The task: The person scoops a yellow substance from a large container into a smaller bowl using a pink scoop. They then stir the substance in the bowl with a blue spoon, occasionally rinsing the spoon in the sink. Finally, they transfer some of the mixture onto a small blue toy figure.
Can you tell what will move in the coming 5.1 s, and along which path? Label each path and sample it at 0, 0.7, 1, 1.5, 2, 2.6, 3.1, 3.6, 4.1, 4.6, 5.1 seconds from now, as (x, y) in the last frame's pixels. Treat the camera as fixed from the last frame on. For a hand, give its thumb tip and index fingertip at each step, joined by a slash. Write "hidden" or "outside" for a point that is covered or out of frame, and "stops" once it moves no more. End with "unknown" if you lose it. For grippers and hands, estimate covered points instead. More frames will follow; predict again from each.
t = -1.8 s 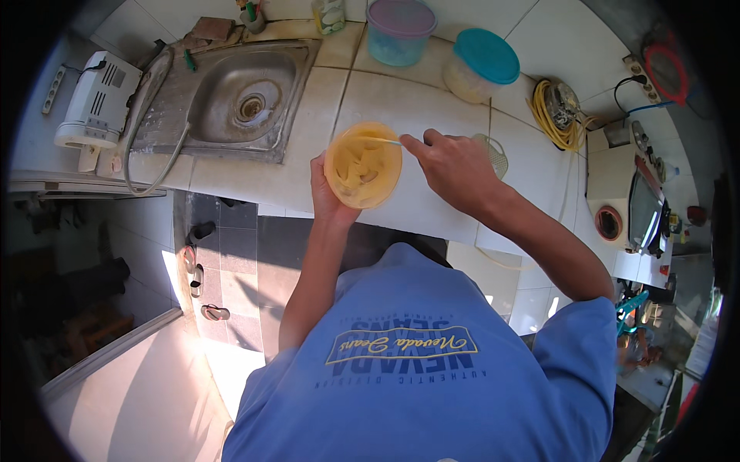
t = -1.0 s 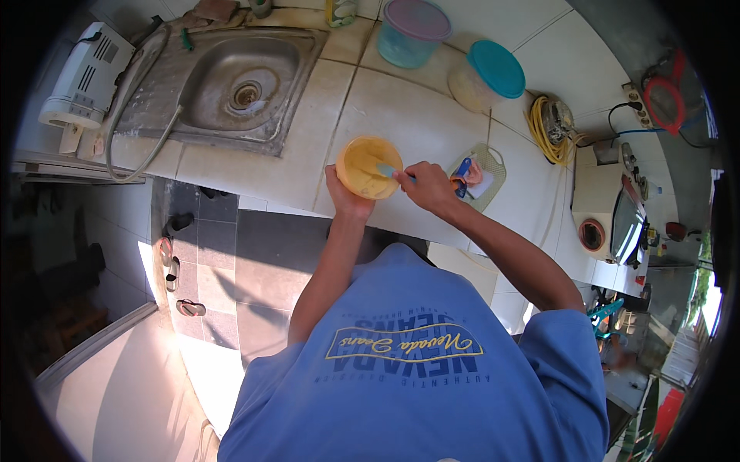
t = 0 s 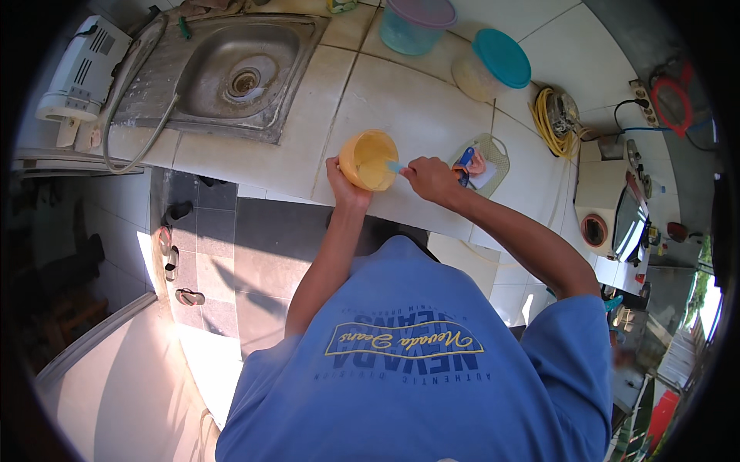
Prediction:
yellow mixing bowl: (369, 161) (372, 165) (371, 170) (373, 171) (376, 162) (337, 138) (348, 144) (365, 145) (388, 162) (399, 169) (399, 166)
light blue spatula: (397, 167) (392, 186) (391, 182) (383, 191) (403, 177) (414, 186) (426, 220) (438, 217) (427, 210) (443, 163) (430, 208)
left hand: (336, 157)/(355, 141) (339, 161)/(358, 145) (337, 162)/(358, 150) (336, 158)/(361, 141) (344, 159)/(363, 140) (306, 146)/(325, 120) (307, 143)/(328, 120) (320, 141)/(344, 118) (331, 150)/(357, 127) (343, 153)/(377, 134) (347, 151)/(376, 135)
right hand: (404, 160)/(418, 166) (402, 173)/(415, 181) (406, 188)/(412, 190) (396, 202)/(386, 204) (422, 194)/(413, 174) (431, 208)/(423, 186) (440, 235)/(430, 217) (445, 234)/(444, 215) (446, 214)/(430, 209) (471, 185)/(459, 167) (452, 218)/(438, 205)

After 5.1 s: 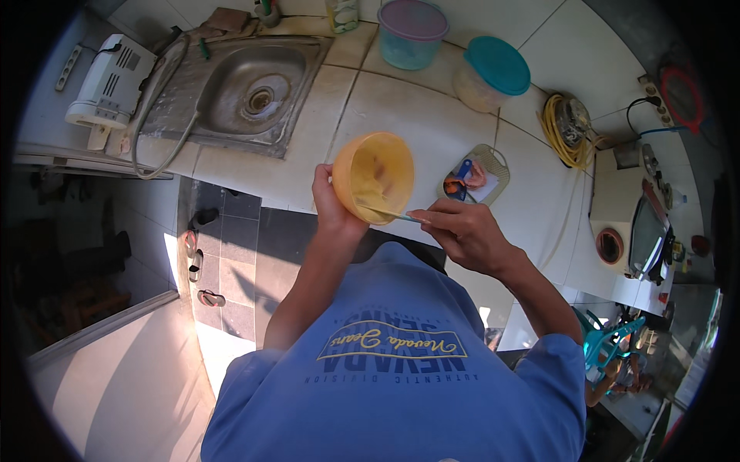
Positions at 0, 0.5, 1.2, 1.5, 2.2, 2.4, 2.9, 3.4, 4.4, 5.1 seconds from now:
yellow mixing bowl: (373, 178) (374, 167) (401, 175) (404, 178) (374, 165) (370, 168) (380, 166) stops
light blue spatula: (407, 218) (432, 209) (447, 216) (437, 228) (505, 236) (510, 237) (524, 241) (521, 255) (505, 235) (499, 225)
blue dental impression tray: (456, 185) (456, 185) (456, 185) (456, 185) (456, 185) (456, 185) (456, 185) (475, 171) (469, 204) (473, 201)
left hand: (333, 165)/(362, 149) (331, 163)/(357, 141) (355, 144)/(393, 138) (357, 150)/(389, 142) (353, 166)/(381, 160) (351, 180)/(378, 180) (468, 178)/(474, 171) (458, 144)/(457, 145) (447, 210)/(446, 210) (449, 207)/(450, 207)
right hand: (431, 228)/(414, 215) (438, 229)/(435, 205) (473, 224)/(458, 210) (461, 233)/(449, 226) (521, 250)/(511, 240) (525, 251)/(516, 241) (537, 254)/(528, 243) (532, 269)/(526, 259) (513, 249)/(512, 237) (507, 241)/(510, 223)

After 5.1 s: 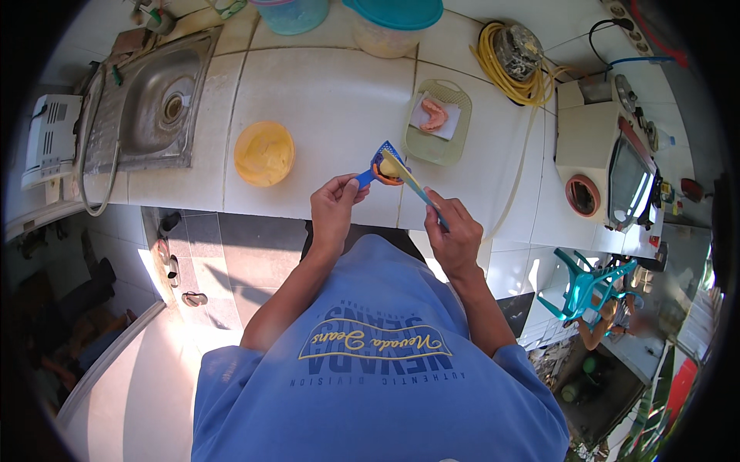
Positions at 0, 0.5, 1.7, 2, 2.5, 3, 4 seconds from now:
light blue spatula: (420, 191) (420, 188) (292, 164) stops
blue dental impression tray: (386, 166) (382, 166) (333, 206) (333, 205) (327, 206) (328, 205) (329, 212)
left hand: (355, 179)/(361, 177) (352, 181)/(358, 179) (317, 233)/(319, 225) (284, 243)/(289, 238) (220, 254)/(222, 252) (220, 255)/(223, 253) (220, 261)/(222, 257)
right hand: (431, 210)/(429, 189) (429, 207)/(430, 188) (321, 225)/(318, 215) (329, 222)/(323, 217) (328, 221)/(321, 219) (330, 221)/(322, 222) (334, 230)/(327, 233)

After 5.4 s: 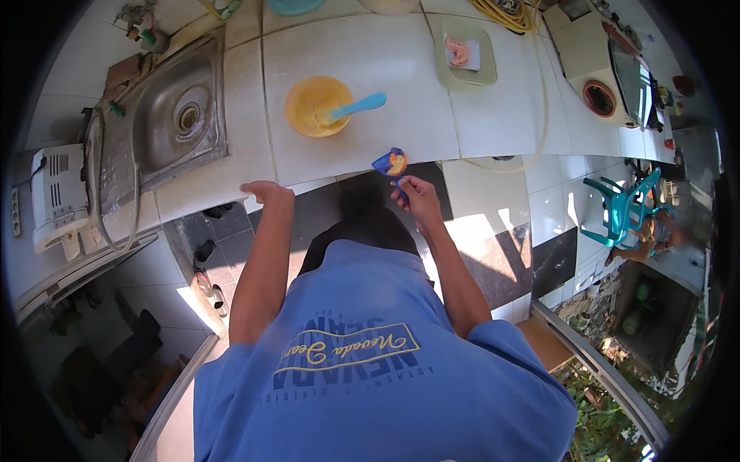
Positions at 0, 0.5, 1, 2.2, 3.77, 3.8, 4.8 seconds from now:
blue dental impression tray: (392, 164) (393, 167) (398, 166) (401, 166) (412, 161) (412, 161) (403, 162)
right hand: (400, 182)/(393, 187) (405, 182)/(396, 188) (408, 183)/(401, 188) (408, 179)/(405, 186) (425, 173)/(417, 175) (424, 173)/(417, 176) (410, 171)/(408, 177)

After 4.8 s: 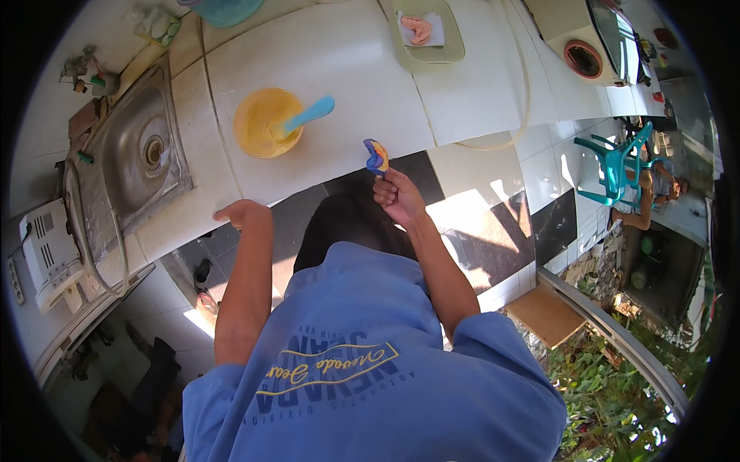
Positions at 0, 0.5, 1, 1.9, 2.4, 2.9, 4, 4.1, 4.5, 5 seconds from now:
light blue spatula: (303, 117) (303, 117) (303, 117) (303, 117) (303, 117) (303, 117) (303, 117) (303, 117) (294, 116) (322, 135)
blue dental impression tray: (376, 158) (361, 164) (371, 157) (373, 159) (384, 147) (384, 153) (369, 144) stops
left hand: (214, 216)/(242, 210) (212, 217)/(237, 209) (213, 218)/(241, 213) (212, 218)/(239, 210) (214, 217)/(243, 211) (216, 217)/(244, 208) (219, 214)/(241, 214) (220, 216)/(242, 213) (277, 172)/(315, 158) (263, 138)/(289, 116)
right hand: (385, 166)/(383, 174) (380, 172)/(377, 180) (386, 170)/(377, 171) (394, 168)/(391, 168) (402, 163)/(402, 159) (401, 165)/(394, 173) (376, 144)/(384, 128) (349, 126)/(360, 104) (323, 103)/(314, 99) (343, 127)/(331, 126)

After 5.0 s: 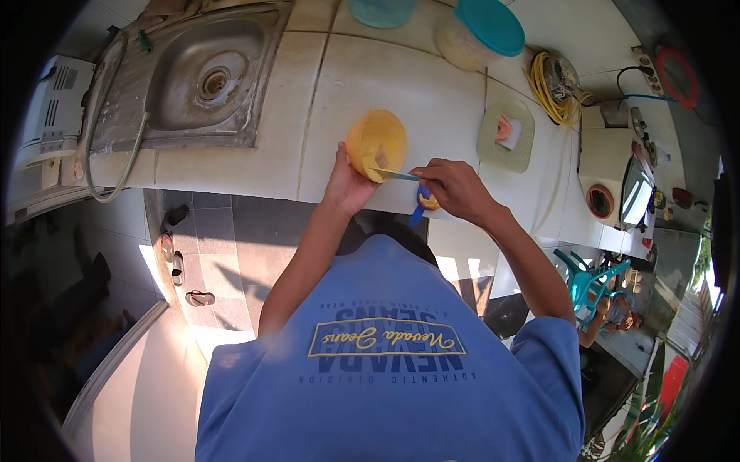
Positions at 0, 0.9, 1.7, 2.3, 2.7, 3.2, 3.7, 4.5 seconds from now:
yellow mixing bowl: (377, 146) (409, 173) (429, 188) (435, 185) (445, 196) (392, 144) (369, 150) (369, 150)
light blue spatula: (406, 177) (486, 226) (480, 219) (499, 240) (483, 227) (491, 190) (465, 196) (456, 200)
left hand: (343, 143)/(372, 137) (355, 168)/(378, 143) (393, 183)/(412, 162) (391, 177)/(416, 153) (398, 181)/(426, 165) (363, 156)/(386, 143) (353, 199)/(369, 195) (397, 212)/(400, 213)
right hand: (425, 180)/(413, 173) (496, 234)/(490, 222) (498, 214)/(484, 210) (514, 238)/(508, 232) (504, 218)/(490, 214) (506, 193)/(493, 188) (477, 200)/(470, 193) (470, 205)/(464, 196)

